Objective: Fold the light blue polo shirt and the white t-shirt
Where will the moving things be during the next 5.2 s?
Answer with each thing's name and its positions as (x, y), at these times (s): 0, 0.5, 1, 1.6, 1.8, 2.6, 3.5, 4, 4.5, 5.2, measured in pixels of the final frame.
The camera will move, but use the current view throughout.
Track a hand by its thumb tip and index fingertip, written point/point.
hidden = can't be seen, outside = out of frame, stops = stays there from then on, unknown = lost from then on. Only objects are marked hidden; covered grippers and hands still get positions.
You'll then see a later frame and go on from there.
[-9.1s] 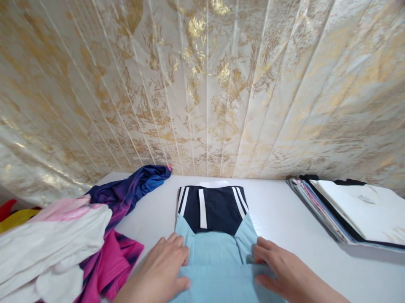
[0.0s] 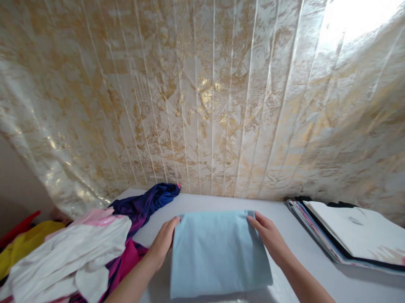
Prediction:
light blue polo shirt: (218, 252) (216, 248) (219, 250) (219, 250) (218, 251) (226, 220) (220, 248) (222, 240) (221, 244) (221, 244)
left hand: (179, 222)/(182, 225) (187, 228)/(190, 212) (187, 249)/(190, 232) (186, 257)/(189, 240) (185, 251)/(187, 233) (199, 229)/(203, 224) (198, 228)/(203, 216) (207, 207)/(207, 199) (202, 204)/(203, 204) (215, 209)/(215, 205)
right hand: (246, 219)/(245, 226) (241, 225)/(239, 213) (248, 227)/(244, 217) (255, 262)/(255, 246) (252, 252)/(253, 239) (253, 230)/(248, 228) (256, 257)/(248, 250) (250, 208)/(240, 202) (250, 208)/(240, 205) (248, 204)/(242, 205)

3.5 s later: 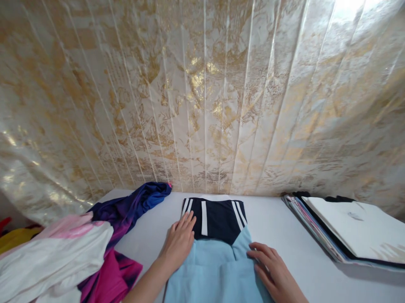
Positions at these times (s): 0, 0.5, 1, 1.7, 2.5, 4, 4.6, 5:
light blue polo shirt: (215, 252) (217, 242) (216, 247) (216, 248) (213, 246) (212, 246) (213, 246) (218, 241)
left hand: (190, 231)/(197, 217) (201, 207)/(201, 198) (196, 203)/(196, 203) (210, 209)/(210, 204) (189, 201)/(195, 200) (191, 198)/(196, 199) (199, 201)/(206, 196) (218, 226)/(226, 216)
right hand: (255, 262)/(246, 254) (247, 206)/(237, 200) (247, 206)/(236, 203) (245, 202)/(239, 203) (222, 209)/(222, 206) (220, 210)/(218, 200) (229, 209)/(227, 202) (246, 223)/(253, 224)

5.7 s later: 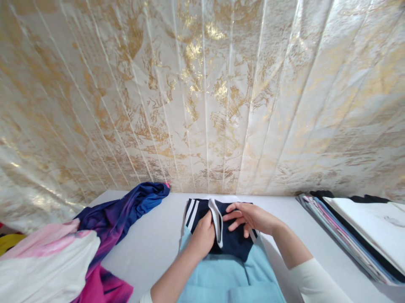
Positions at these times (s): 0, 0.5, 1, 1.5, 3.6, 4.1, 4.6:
light blue polo shirt: (225, 257) (226, 256) (225, 259) (222, 260) (223, 287) (224, 282) (223, 288)
left hand: (216, 221)/(224, 210) (218, 219)/(217, 196) (216, 228)/(215, 205) (204, 228)/(209, 209) (212, 298)/(222, 270) (198, 289)/(202, 278) (191, 286)/(193, 287)
right hand: (237, 201)/(230, 210) (251, 203)/(245, 200) (246, 199)/(241, 199) (243, 200)/(238, 202) unknown

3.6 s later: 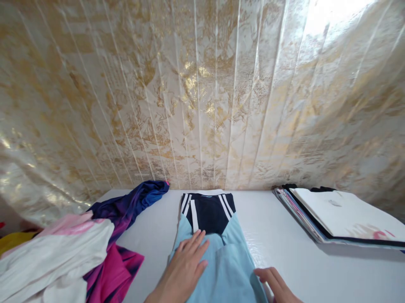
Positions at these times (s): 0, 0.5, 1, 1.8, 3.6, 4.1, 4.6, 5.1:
light blue polo shirt: (212, 251) (213, 247) (212, 248) (211, 250) (210, 256) (208, 228) (210, 227) (208, 224)
left hand: (204, 258)/(212, 240) (194, 252)/(197, 246) (189, 250)/(191, 251) (175, 269)/(179, 242) (175, 250)/(177, 255) (182, 219)/(180, 204) (184, 219)/(179, 206) (181, 222)/(186, 217)

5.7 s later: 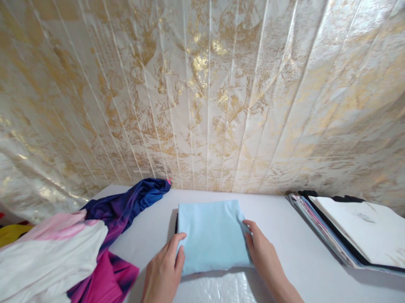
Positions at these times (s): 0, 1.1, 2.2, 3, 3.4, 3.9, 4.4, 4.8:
light blue polo shirt: (213, 236) (215, 241) (215, 243) (210, 244) stops
left hand: (178, 248)/(186, 237) (177, 271)/(189, 256) (217, 251)/(215, 229) (176, 248)/(174, 256) (172, 242)/(171, 255) (181, 231)/(177, 242) (178, 212)/(178, 211) (185, 205)/(183, 207)
right hand: (249, 234)/(244, 224) (258, 252)/(256, 249) (256, 235)/(249, 232) (220, 244)/(224, 224) stops

